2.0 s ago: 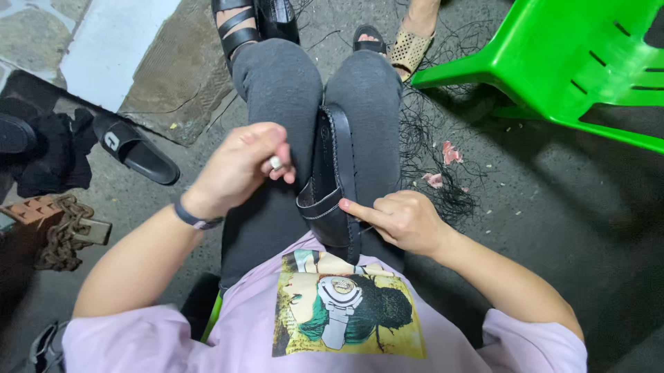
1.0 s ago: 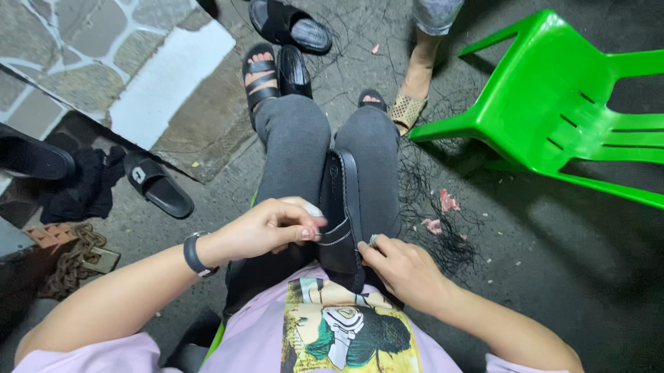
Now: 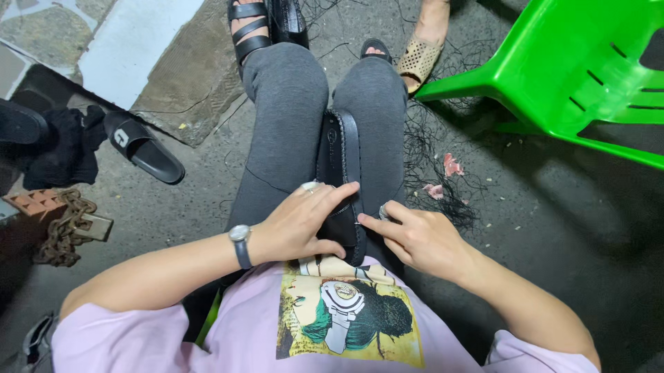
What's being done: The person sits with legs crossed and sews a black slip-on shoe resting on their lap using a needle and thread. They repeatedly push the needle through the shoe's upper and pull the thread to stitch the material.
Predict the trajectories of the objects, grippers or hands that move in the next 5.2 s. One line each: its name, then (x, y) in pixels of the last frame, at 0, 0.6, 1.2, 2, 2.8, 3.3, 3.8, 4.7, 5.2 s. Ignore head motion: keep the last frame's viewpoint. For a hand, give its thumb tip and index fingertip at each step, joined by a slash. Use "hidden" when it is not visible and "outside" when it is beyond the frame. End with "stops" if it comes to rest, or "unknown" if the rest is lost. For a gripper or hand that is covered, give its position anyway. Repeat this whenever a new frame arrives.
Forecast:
sewing needle with wooden handle: (360, 224) hidden hidden hidden (410, 274) (426, 271) (392, 223) hidden hidden
black sewing thread: (268, 181) hidden hidden (389, 214) (389, 208) (380, 224) (339, 208) (267, 182) (267, 182)
left hand: (344, 255)/(354, 184) (343, 253)/(361, 172) (326, 206)/(346, 216) (311, 174)/(327, 175) (296, 197)/(300, 200) (243, 193)/(263, 184) (299, 204)/(287, 205) (350, 251)/(356, 186) (358, 245)/(361, 179)
right hand: (386, 233)/(363, 221) (362, 233)/(364, 228) (374, 230)/(368, 222) (384, 260)/(379, 269) (379, 268)/(369, 270) (430, 251)/(435, 248) (378, 238)/(380, 194) (386, 228)/(363, 218) (379, 235)/(360, 217)

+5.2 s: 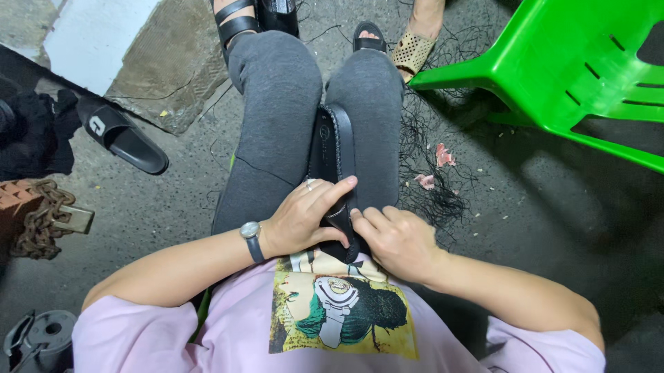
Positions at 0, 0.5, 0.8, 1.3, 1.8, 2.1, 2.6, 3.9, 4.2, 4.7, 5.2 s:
black slip-on shoe: (334, 178) (356, 198) (387, 236) (333, 180) (330, 184) stops
sewing needle with wooden handle: hidden hidden hidden hidden (355, 214) hidden hidden (393, 248) (385, 242) (371, 231) (357, 220)
black sewing thread: (265, 172) (265, 172) (265, 172) (265, 172) (316, 182) (349, 188) hidden (358, 207) (372, 218) (362, 188) (358, 187)
left hand: (349, 245)/(353, 179) (336, 275)/(320, 170) (345, 298)/(346, 224) (342, 242)/(336, 184) (298, 198)/(295, 203) (320, 198)/(324, 204) (314, 200)/(331, 210) (286, 189)/(298, 191) (245, 177)/(258, 180) (297, 200)/(280, 211) (263, 137)/(266, 147)
right hand: (371, 233)/(352, 215) (377, 253)/(375, 247) (392, 269)/(395, 262) (364, 228)/(361, 220) (364, 225)/(365, 218) (355, 227)/(351, 216) (356, 226)/(355, 218) (373, 249)/(369, 247) (511, 200)/(513, 198) (364, 229)/(350, 201) (361, 226)/(342, 202)

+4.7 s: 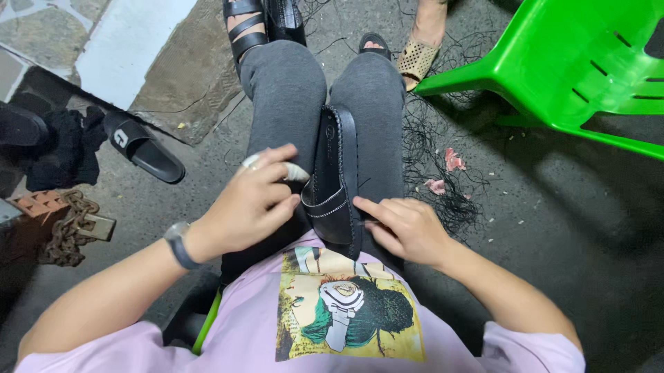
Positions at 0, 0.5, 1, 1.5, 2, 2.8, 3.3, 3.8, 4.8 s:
sewing needle with wooden handle: (375, 227) (360, 216) hidden hidden hidden hidden hidden (409, 242) (587, 223)
black sewing thread: (364, 184) (361, 185) (276, 160) hidden hidden hidden hidden (376, 224) (240, 193)
left hand: (300, 196)/(284, 207) (267, 136)/(270, 146) (353, 242)/(347, 193) (304, 210)/(327, 168) (216, 162)/(217, 156) (326, 192)/(344, 198) (325, 199)/(344, 205) (265, 195)/(264, 198) (124, 141)/(129, 123)
right hand: (367, 225)/(352, 197) (364, 222)/(345, 199) (370, 225)/(356, 210) (362, 228)/(359, 211) (361, 226)/(358, 210) (365, 225)/(359, 210) (412, 231)/(386, 200) (386, 242)/(386, 256) (613, 210)/(603, 209)

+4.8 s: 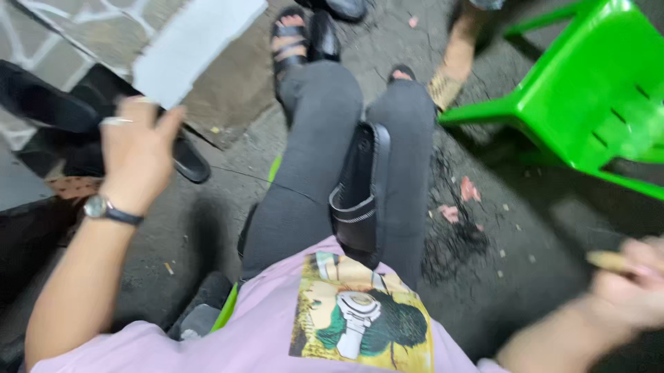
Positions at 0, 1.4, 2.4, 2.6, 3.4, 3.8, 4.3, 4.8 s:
black slip-on shoe: (360, 194) (365, 195) (406, 231) (415, 241) (366, 190) (358, 190) (360, 191) (365, 191)
sewing needle with wooden handle: (608, 261) hidden hidden hidden hidden hidden hidden (423, 246)
black sewing thread: (290, 190) (321, 171) (321, 171) (321, 171) hidden hidden hidden hidden
left hand: (182, 136)/(189, 121) (366, 256)/(366, 206) (381, 287)/(389, 193) (383, 290)/(395, 214) (359, 206)/(364, 213) (343, 198)/(353, 212) (339, 204)/(355, 221) (331, 180)/(335, 190)
right hand: (635, 250)/(624, 248) (407, 233)/(385, 221) (411, 270)/(410, 262) (418, 268)/(422, 267) (393, 234)/(393, 227) (383, 231)/(389, 223) (423, 238)/(401, 216) (396, 251)/(397, 256)

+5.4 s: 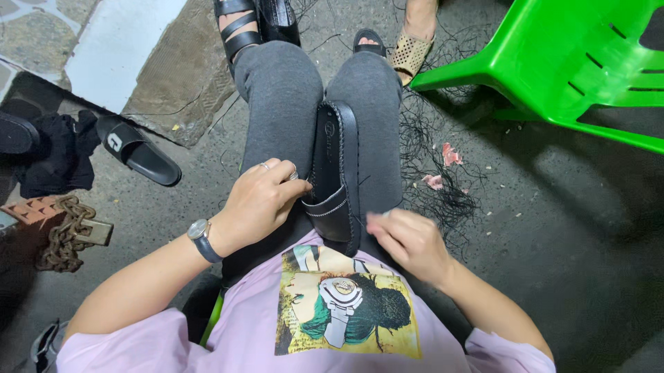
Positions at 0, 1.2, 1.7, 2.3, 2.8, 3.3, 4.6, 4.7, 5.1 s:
sewing needle with wooden handle: hidden (360, 228) (357, 219) (354, 210) (355, 209) hidden (397, 217) (389, 218) (364, 220)
black sewing thread: (363, 184) hidden (265, 154) hidden hidden (376, 206) (362, 181) (361, 182) (357, 182)
left hand: (300, 189)/(301, 192) (305, 152)/(315, 167) (328, 230)/(326, 179) (313, 211)/(302, 212) (325, 196)/(339, 203) (325, 196)/(333, 204) (292, 195)/(284, 187) (299, 201)/(287, 213) (282, 144)/(293, 169)
right hand: (372, 227)/(361, 224) (363, 208)/(340, 192) (375, 219)/(354, 205) (360, 221)/(358, 205) (362, 222)/(359, 209) (438, 221)/(405, 189) (388, 225)/(392, 183) (365, 216)/(352, 187) (365, 207)/(343, 190)

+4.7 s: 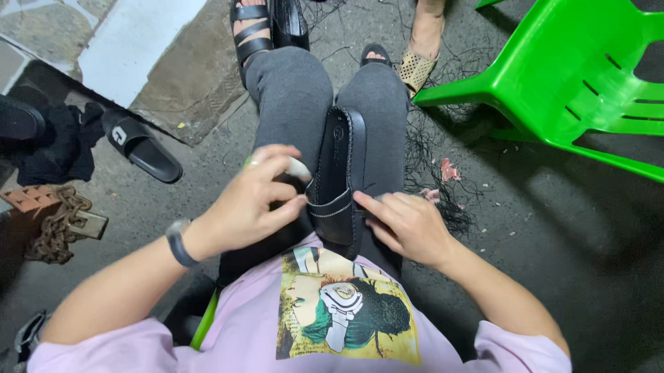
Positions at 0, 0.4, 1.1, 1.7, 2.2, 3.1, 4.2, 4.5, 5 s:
black slip-on shoe: (337, 184) (335, 181) (345, 181) (371, 184) (391, 208) (337, 176) (344, 184) (346, 184) (356, 184)
sewing needle with wooden handle: (393, 222) (368, 223) hidden hidden hidden hidden hidden hidden hidden
black sewing thread: (371, 184) (367, 184) (274, 166) (274, 166) (274, 166) hidden hidden hidden hidden
left hand: (309, 199)/(295, 210) (296, 143)/(303, 168) (350, 246)/(345, 193) (358, 246)/(356, 152) (360, 273)/(364, 189) (325, 197)/(327, 195) (335, 217)/(332, 194) (332, 214)/(340, 199) (347, 204)/(359, 188)
right hand: (369, 220)/(359, 190) (370, 211)/(349, 193) (383, 220)/(364, 209) (384, 232)/(383, 227) (401, 242)/(406, 240) (366, 229)/(358, 215) (367, 229)/(361, 210) (381, 231)/(368, 213) (406, 236)/(377, 214)

